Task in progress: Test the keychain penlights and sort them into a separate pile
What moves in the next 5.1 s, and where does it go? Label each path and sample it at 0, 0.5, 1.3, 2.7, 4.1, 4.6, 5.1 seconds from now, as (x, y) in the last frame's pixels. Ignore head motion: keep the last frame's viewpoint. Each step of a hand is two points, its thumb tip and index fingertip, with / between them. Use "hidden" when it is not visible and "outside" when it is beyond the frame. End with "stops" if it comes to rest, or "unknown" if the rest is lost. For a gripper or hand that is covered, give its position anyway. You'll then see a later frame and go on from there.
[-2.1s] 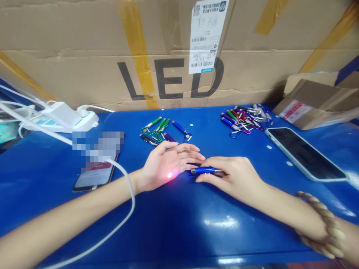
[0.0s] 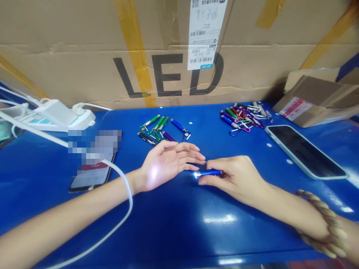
blue keychain penlight: (209, 173) (208, 172) (207, 165) (204, 170) stops
left hand: (179, 142)/(199, 150) (179, 143)/(199, 150) (183, 147)/(200, 153) (185, 149)/(201, 157) (185, 149)/(201, 158) (187, 150)/(202, 159) (188, 153)/(202, 161)
right hand: (197, 179)/(202, 177) (202, 179)/(203, 178) (198, 167)/(205, 171) (195, 176)/(193, 171) stops

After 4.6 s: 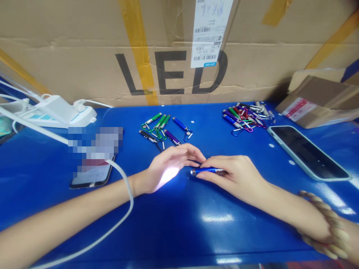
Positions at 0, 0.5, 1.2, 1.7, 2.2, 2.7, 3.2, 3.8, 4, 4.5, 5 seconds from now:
blue keychain penlight: (206, 171) (206, 171) (206, 170) (205, 168) (208, 173) (206, 171) (209, 161) (203, 163) (206, 169) (204, 168) (203, 168)
left hand: (189, 149)/(205, 158) (191, 152)/(205, 160) (190, 152)/(204, 160) (190, 151)/(204, 158) (191, 154)/(207, 163) (191, 153)/(206, 162) (187, 146)/(198, 149) (188, 150)/(200, 156) (192, 158)/(205, 167) (193, 156)/(208, 162) (192, 156)/(206, 164)
right hand: (199, 173)/(196, 173) (197, 175)/(194, 171) (198, 174)/(194, 171) (198, 171)/(195, 170) (195, 179)/(200, 176) (196, 178)/(196, 175) (204, 164)/(205, 168) (198, 168)/(193, 164) (196, 173)/(196, 171) (201, 171)/(191, 170) (200, 172)/(191, 169)

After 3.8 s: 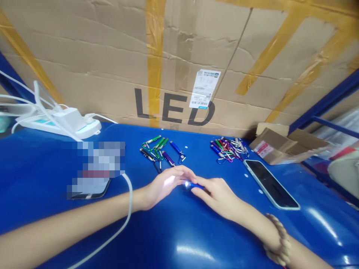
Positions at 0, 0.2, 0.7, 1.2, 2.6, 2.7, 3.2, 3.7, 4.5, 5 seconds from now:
left hand: (184, 171)/(194, 177) (187, 178)/(197, 187) (187, 177)/(199, 183) (187, 177)/(197, 185) (186, 178)/(195, 184) (186, 177)/(196, 184) (186, 177)/(195, 185) stops
right hand: (190, 188)/(185, 184) (188, 193)/(187, 191) (192, 191)/(184, 189) (192, 192)/(183, 189) (191, 190)/(188, 187) stops

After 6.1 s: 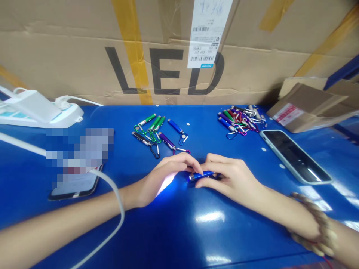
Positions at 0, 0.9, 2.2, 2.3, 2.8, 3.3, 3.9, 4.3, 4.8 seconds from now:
blue keychain penlight: (203, 175) (198, 179) (218, 171) (218, 170) (211, 172) (212, 169) (212, 170) (211, 171) (209, 171)
left hand: (190, 165)/(201, 176) (189, 164)/(200, 176) (192, 166)/(200, 171) (193, 167)/(201, 170) stops
right hand: (195, 184)/(192, 176) (197, 183)/(190, 179) (200, 173)/(196, 171) (200, 171)/(194, 170) (203, 170)/(191, 172) (199, 173)/(193, 169) (200, 174)/(194, 168) (199, 174)/(195, 172) (203, 173)/(192, 170)

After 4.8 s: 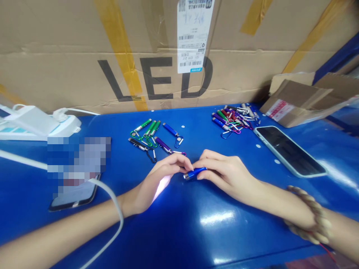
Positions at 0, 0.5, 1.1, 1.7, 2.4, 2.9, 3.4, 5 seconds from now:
blue keychain penlight: (196, 173) (196, 172) (198, 176) (210, 162) (221, 125) (215, 125) stops
blue keychain penlight: (170, 130) (170, 130) (170, 130) (170, 130) (170, 130) (164, 131) (189, 117) (190, 147)
left hand: (184, 167)/(191, 170) (183, 167)/(192, 171) (184, 167)/(193, 171) (177, 160)/(182, 158) (171, 163)/(175, 169) (172, 169)/(175, 175) (172, 167)/(174, 174) (184, 173)/(183, 184)
right hand: (197, 174)/(187, 172) (195, 177)/(187, 171) (195, 185)/(190, 180) (198, 160)/(202, 155) (219, 129)/(218, 121) (171, 136)/(172, 125) (188, 121)/(191, 123) (341, 38)/(339, 36)

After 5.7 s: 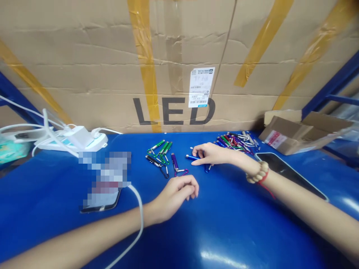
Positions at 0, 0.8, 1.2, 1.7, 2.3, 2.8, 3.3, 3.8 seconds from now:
blue keychain penlight: (194, 158) (204, 192) (206, 194) (202, 190) (199, 190) (202, 188) stops
left hand: (194, 189)/(195, 198) (201, 181)/(195, 185) (200, 183)/(193, 183) (200, 187)/(195, 186) (197, 185)/(194, 193) (198, 189)/(195, 193) (199, 185)/(195, 186) (192, 178)/(195, 186)
right hand: (190, 167)/(195, 162) (200, 187)/(199, 207) (197, 199)/(199, 208) (196, 198)/(193, 203) (196, 197)/(192, 201) (198, 197)/(193, 198) (198, 196)/(194, 199) (197, 199)/(195, 201)

